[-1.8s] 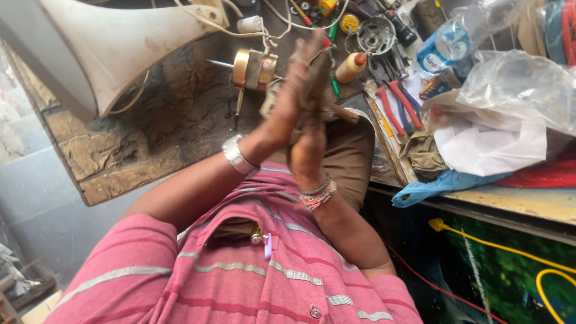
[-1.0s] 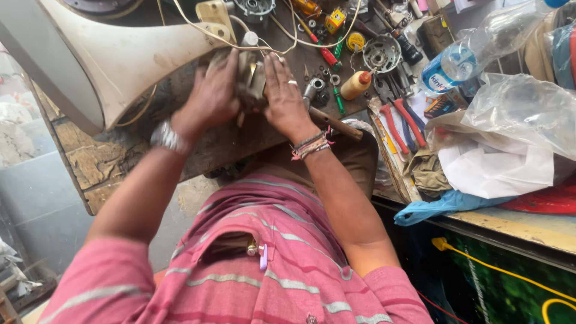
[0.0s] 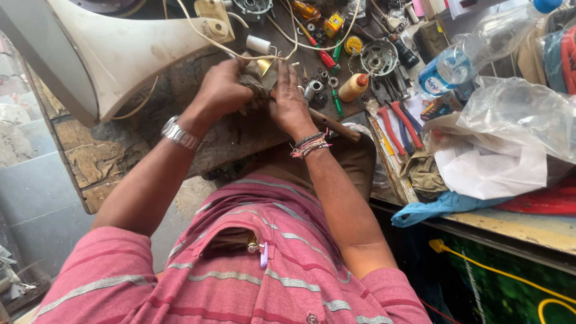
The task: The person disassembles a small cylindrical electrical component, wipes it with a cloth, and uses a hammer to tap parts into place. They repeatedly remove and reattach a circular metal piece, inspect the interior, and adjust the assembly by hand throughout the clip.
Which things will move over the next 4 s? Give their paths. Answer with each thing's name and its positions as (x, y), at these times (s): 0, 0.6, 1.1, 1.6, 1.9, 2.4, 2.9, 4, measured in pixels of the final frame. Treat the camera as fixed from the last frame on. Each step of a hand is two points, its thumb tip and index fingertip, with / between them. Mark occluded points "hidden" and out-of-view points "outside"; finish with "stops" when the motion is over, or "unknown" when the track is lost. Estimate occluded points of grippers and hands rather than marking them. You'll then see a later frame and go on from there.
olive-brown cloth rag: (252, 84) (206, 77) (176, 115) (164, 120) stops
small gold electric motor with shaft: (266, 74) (264, 76) (260, 82) (260, 82) (266, 84) (268, 91) (268, 91) (269, 84)
round gold motor end cover: hidden (252, 69) (246, 74) (246, 74) (255, 70) (263, 76) (263, 76) (263, 67)
wooden-handled hammer: (328, 121) (328, 121) (328, 121) (328, 121) (328, 121) (328, 121) (328, 121) (353, 118)
left hand: (247, 94)/(251, 65) (189, 79)/(187, 59) (190, 118)/(176, 111) (247, 115)/(227, 86) (278, 102)/(247, 55) (272, 112)/(259, 66) (271, 116)/(258, 62) (271, 105)/(259, 54)
right hand: (272, 100)/(283, 58) (254, 101)/(279, 56) (264, 110)/(265, 94) (253, 134)/(248, 122) (291, 112)/(300, 101) (280, 117)/(282, 117) (282, 113)/(275, 121) (329, 137)/(333, 119)

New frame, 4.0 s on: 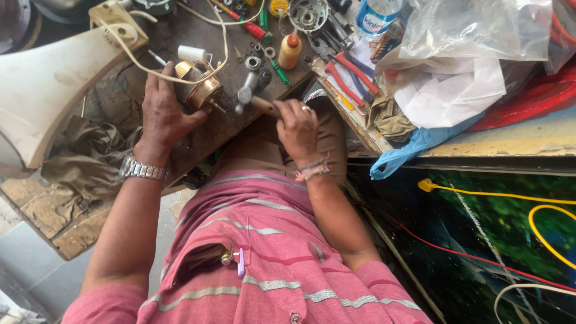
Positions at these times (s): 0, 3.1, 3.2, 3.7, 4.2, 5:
small gold electric motor with shaft: (198, 88) (194, 94) (194, 94) (198, 82) (154, 65) (185, 96)
round gold motor end cover: (184, 73) (178, 84) (178, 84) (183, 70) (179, 62) (205, 90)
wooden-handled hammer: (264, 104) (370, 81) (370, 81) (365, 65) (361, 67) (234, 67)
right hand: (281, 120)/(277, 101) (289, 134)/(286, 129) (290, 133)/(287, 128) (350, 96)/(356, 82) (361, 79)/(366, 57) (252, 105)/(260, 56)

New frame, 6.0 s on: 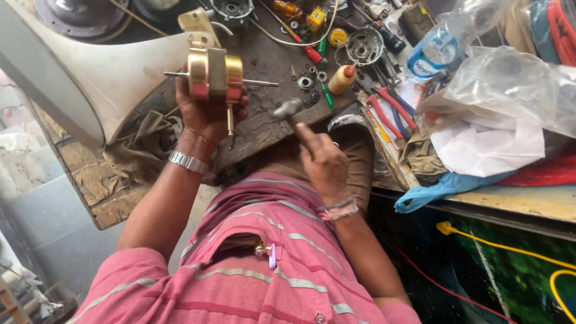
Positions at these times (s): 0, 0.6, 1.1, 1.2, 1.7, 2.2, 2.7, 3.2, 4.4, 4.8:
small gold electric motor with shaft: (213, 75) (253, 99) (256, 105) (257, 107) (251, 97) (223, 92) (232, 88) (246, 88) (255, 97) (262, 107)
round gold motor end cover: (234, 79) (272, 105) (276, 113) (276, 115) (271, 101) (245, 98) (239, 87) (234, 78) (240, 89) (250, 95)
wooden-handled hammer: (299, 126) (286, 132) (286, 132) (286, 132) (286, 132) (286, 132) (283, 125) (307, 120) (327, 136) (327, 136)
left hand: (179, 68)/(236, 72) (216, 80)/(268, 86) (221, 81)/(265, 83) (220, 82)/(264, 83) (211, 78)/(265, 85) (195, 81)/(261, 87) (229, 79)/(223, 59) (264, 95)/(227, 69) (243, 95)/(240, 75) (252, 121)/(240, 66)
right hand: (300, 145)/(298, 121) (296, 117)/(291, 104) (289, 128)/(289, 116) (285, 132)/(287, 118) (279, 117)/(288, 102) (289, 117)/(291, 97) (286, 144)/(293, 117) (306, 130)/(310, 117) (249, 110)/(260, 80) (264, 115)/(260, 95)

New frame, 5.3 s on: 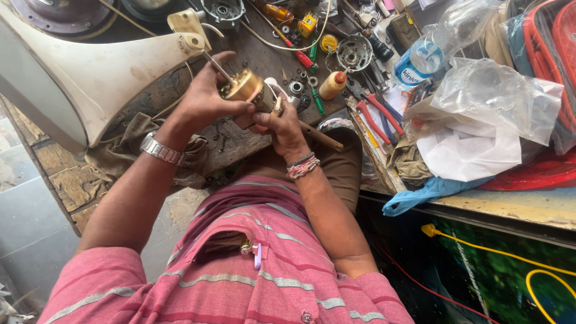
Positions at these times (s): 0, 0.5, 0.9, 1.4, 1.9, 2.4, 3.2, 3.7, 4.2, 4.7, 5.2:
small gold electric motor with shaft: (259, 103) (267, 109) (271, 109) (285, 105) (278, 110) stops
round gold motor end cover: (243, 88) (248, 74) (234, 36) (223, 73) (235, 85) (254, 92) stops
left hand: (248, 110)/(231, 53) (249, 105)/(235, 31) (229, 62)/(218, 3) (206, 51)/(220, 57) (227, 75)/(218, 67) (267, 100)/(266, 90) (270, 97)/(265, 91) (272, 97)/(272, 90) (279, 88)/(265, 87) (275, 89)/(267, 86) (273, 62)/(266, 57)
right hand: (261, 116)/(259, 90) (275, 115)/(262, 94) (280, 117)/(268, 90) (297, 119)/(286, 94) (292, 124)/(282, 93) (292, 122)/(281, 94) (292, 122)/(280, 92) (295, 121)/(281, 88) (294, 118)/(283, 91) stops

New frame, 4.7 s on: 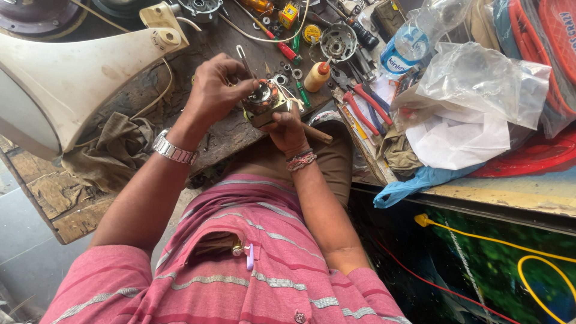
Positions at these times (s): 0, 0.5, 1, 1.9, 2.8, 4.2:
left hand: (256, 84)/(248, 81) (251, 56)/(243, 51) (253, 58)/(245, 55) (254, 59)/(249, 53) (250, 56)/(253, 45) (217, 60)/(208, 52)

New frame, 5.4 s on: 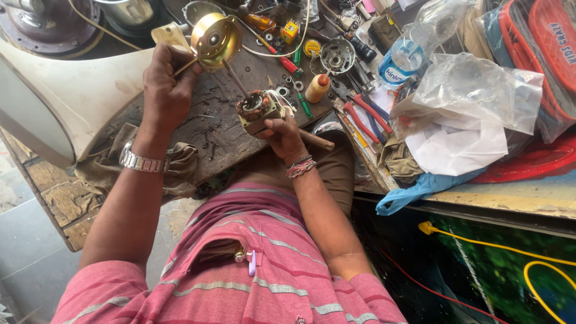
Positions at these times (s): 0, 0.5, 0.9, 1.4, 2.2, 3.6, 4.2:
round gold motor end cover: (215, 40) (233, 56) (247, 72) (262, 96) (261, 95) (263, 98) (253, 100)
left hand: (199, 63)/(189, 60) (209, 78)/(202, 76) (217, 95)/(217, 90) (259, 102)/(257, 67) (270, 95)/(242, 81) (269, 95)/(252, 81) (259, 120)/(253, 82)

